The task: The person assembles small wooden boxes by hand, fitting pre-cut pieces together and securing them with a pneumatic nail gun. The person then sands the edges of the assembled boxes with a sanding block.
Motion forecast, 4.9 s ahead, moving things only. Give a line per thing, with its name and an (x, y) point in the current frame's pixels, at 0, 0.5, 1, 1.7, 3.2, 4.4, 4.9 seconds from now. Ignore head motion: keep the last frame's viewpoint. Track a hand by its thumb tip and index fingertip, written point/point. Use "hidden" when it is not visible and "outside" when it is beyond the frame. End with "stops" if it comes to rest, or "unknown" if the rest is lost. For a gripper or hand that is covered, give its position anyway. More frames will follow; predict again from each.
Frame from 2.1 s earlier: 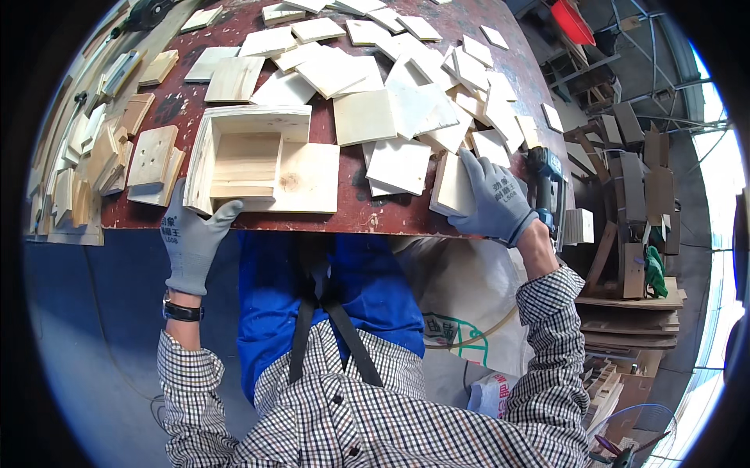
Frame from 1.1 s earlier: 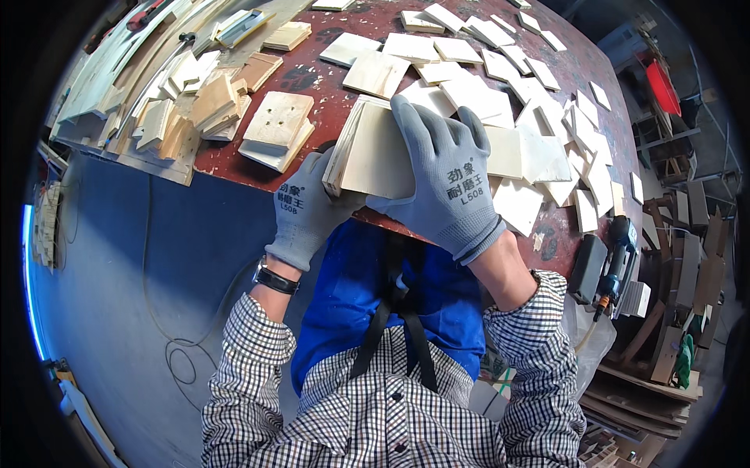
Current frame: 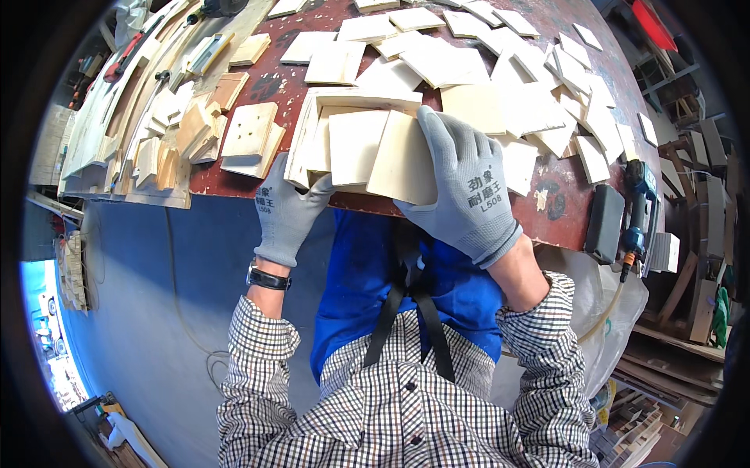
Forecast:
blue pneumatic nail gun: (640, 208) (640, 208) (640, 208) (640, 208) (640, 208) (676, 221) (565, 180)
handful of plywood squares: (401, 157) (363, 152) (578, 208) (564, 210) stops
three-sided wooden corner jig: (334, 117) (334, 117) (373, 148) (355, 142) (371, 133) (378, 143) (370, 141)
left hand: (343, 176)/(310, 157) (342, 175)/(309, 156) (342, 179)/(307, 156) (321, 174)/(294, 149) (355, 175)/(318, 145) (362, 180)/(319, 137) (360, 174)/(320, 133)
right hand: (408, 194)/(425, 106) (394, 166)/(381, 121) (578, 233)/(592, 202) (398, 190)/(423, 151) (382, 204)/(410, 143) (659, 222)/(667, 220) (573, 236)/(563, 201)

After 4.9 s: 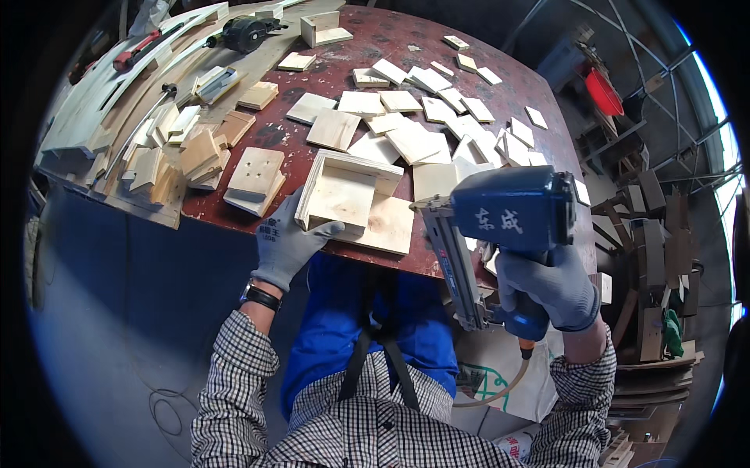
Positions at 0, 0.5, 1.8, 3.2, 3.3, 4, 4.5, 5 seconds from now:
blue pneumatic nail gun: (506, 234) (424, 171) (405, 163) (607, 234) (605, 235) (576, 247) (575, 257) (575, 257)
layered plywood block: (342, 199) (357, 203) (351, 203) (332, 198) (334, 200) (337, 206) (335, 203) (346, 206)
left hand: (346, 226)/(316, 187) (351, 228)/(321, 187) (350, 228)/(320, 187) (325, 227)/(298, 200) (328, 230)/(304, 202) (337, 236)/(309, 201) stops
right hand: (512, 265)/(504, 246) (420, 189)/(426, 196) (401, 189)/(411, 192) (593, 248)/(590, 234) (593, 248)/(600, 239) (572, 255)/(586, 249) (426, 219)/(448, 180) (356, 240)/(376, 185)

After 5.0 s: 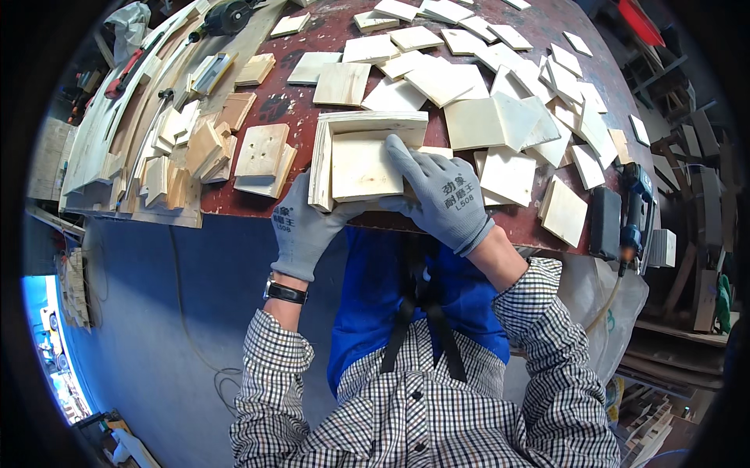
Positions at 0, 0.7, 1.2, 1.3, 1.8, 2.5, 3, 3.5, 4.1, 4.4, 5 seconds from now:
handful of plywood squares: (564, 211) (564, 211) (558, 204) (559, 201) (542, 192) (362, 158) (359, 152) (357, 153) (352, 155) stops
layered plywood block: (366, 167) (349, 163) (349, 162) (352, 163) (364, 164) (364, 196) (358, 191) (356, 190) (349, 191) stops
left hand: (365, 206)/(329, 170) (348, 197)/(317, 175) (350, 196)/(318, 174) (352, 195)/(318, 173) (364, 196)/(326, 168) (365, 195)/(327, 161) (354, 192)/(322, 160) (358, 193)/(328, 166) (354, 192)/(325, 166) (346, 193)/(320, 171) (344, 192)/(316, 169)
right hand: (383, 204)/(394, 138) (421, 204)/(455, 139) (550, 232)/(565, 178) (547, 226)/(565, 174) (532, 223)/(545, 154) (387, 212)/(420, 133) (371, 203)/(408, 137) (374, 193)/(402, 139) (367, 202)/(401, 142) (368, 205)/(400, 144) (368, 194)/(395, 148)

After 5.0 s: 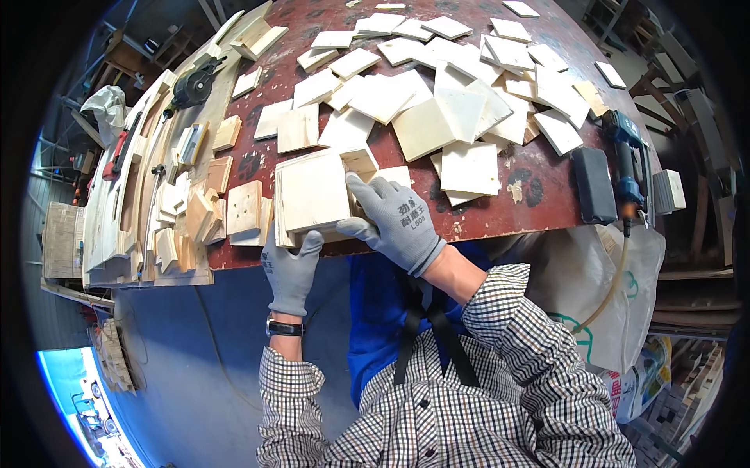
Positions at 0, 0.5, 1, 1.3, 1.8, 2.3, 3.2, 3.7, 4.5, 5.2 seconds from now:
handful of plywood squares: (314, 193) (320, 192) (329, 177) (343, 143) (329, 197) (344, 197) (323, 189) (328, 191) (319, 192) (320, 189)
layered plywood block: (322, 227) (327, 227) (329, 205) (330, 201) hidden hidden hidden (337, 222) (328, 220) (328, 215)
three-sided wooden corner jig: (337, 190) (341, 190) (337, 195) (342, 194) (328, 171) (323, 168) (328, 179) (335, 187) stops
left hand: (319, 228)/(295, 213) (327, 227)/(300, 211) (328, 226)/(301, 208) (329, 225)/(299, 205) (332, 228)/(299, 203) (338, 230)/(299, 205) (336, 224)/(304, 207) (341, 232)/(300, 201) (338, 224)/(297, 196) (332, 225)/(303, 197)
right hand: (338, 226)/(355, 176) (337, 234)/(360, 163) (359, 181)/(356, 148) (396, 163)/(381, 138) (346, 233)/(340, 178) (385, 219)/(353, 184) (336, 228)/(338, 168) (349, 227)/(363, 162) (348, 226)/(357, 163) (342, 224)/(359, 164)

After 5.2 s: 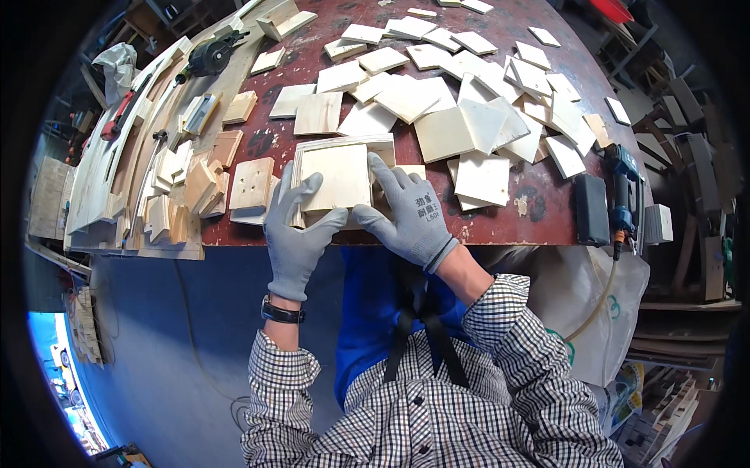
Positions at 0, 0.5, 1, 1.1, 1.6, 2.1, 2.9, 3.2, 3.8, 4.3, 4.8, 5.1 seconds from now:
blue pneumatic nail gun: (623, 191) (623, 191) (625, 183) (617, 175) (655, 179) (581, 145) (419, 131) (414, 121) (367, 158) (367, 171) (648, 153) (642, 167)
layered plywood block: (340, 204) (339, 201) (356, 195) (345, 195) (344, 192) (340, 194) (339, 190) (339, 189) (327, 191) (329, 196) (332, 188) (332, 188)
three-sided wooden corner jig: (354, 175) (352, 175) (372, 182) (361, 183) (371, 178) (365, 180) (366, 180) (367, 180) (354, 184) (363, 191) (367, 177) (362, 181)
left hand: (342, 214)/(317, 182) (341, 207)/(316, 179) (344, 206)/(321, 177) (338, 209)/(315, 179) (358, 205)/(333, 174) (351, 205)/(325, 174) (358, 203)/(332, 175) (358, 204)/(333, 177) (359, 201)/(300, 164) (367, 204)/(307, 163) (335, 225)/(307, 191) (342, 231)/(304, 198)
right hand: (355, 213)/(378, 158) (353, 211)/(374, 155) (625, 181)/(641, 185) (606, 178)/(621, 185) (639, 186)/(643, 191) (591, 180)/(575, 157) (416, 164)/(421, 161) (418, 158)/(424, 155) (383, 199)/(398, 191) (380, 207)/(394, 199) (642, 163)/(635, 140) (635, 182)/(644, 165)

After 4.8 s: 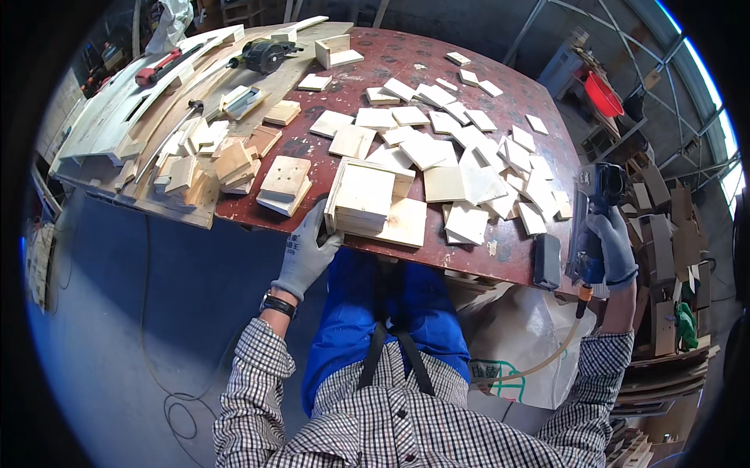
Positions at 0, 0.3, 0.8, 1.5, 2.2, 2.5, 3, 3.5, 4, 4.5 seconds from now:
blue pneumatic nail gun: (598, 211) (599, 235) (585, 237) (578, 236) stops
layered plywood block: (364, 197) (364, 197) (364, 197) (352, 199) (381, 213) (413, 213) (426, 249) (408, 267) (400, 277) (385, 299)
three-sided wooden corner jig: (375, 202) (371, 204) (366, 205) (360, 202) (376, 200) (375, 203) (386, 202) stops
left hand: (341, 234)/(325, 200) (345, 240)/(321, 204) (337, 241)/(317, 209) (324, 235)/(315, 221) (345, 232)/(335, 221) (348, 233)/(335, 225) (375, 266)/(351, 225) (422, 270)/(379, 231) (412, 317)/(372, 249) (372, 327)/(357, 260)
right hand: (591, 216)/(588, 201) (591, 246)/(601, 233) (580, 242)/(595, 231) (360, 235)/(380, 178) (378, 242)/(401, 198) (419, 248)/(443, 210) (439, 288)/(445, 244) (426, 305)/(443, 249) (414, 325)/(437, 276) (417, 319)/(417, 256)

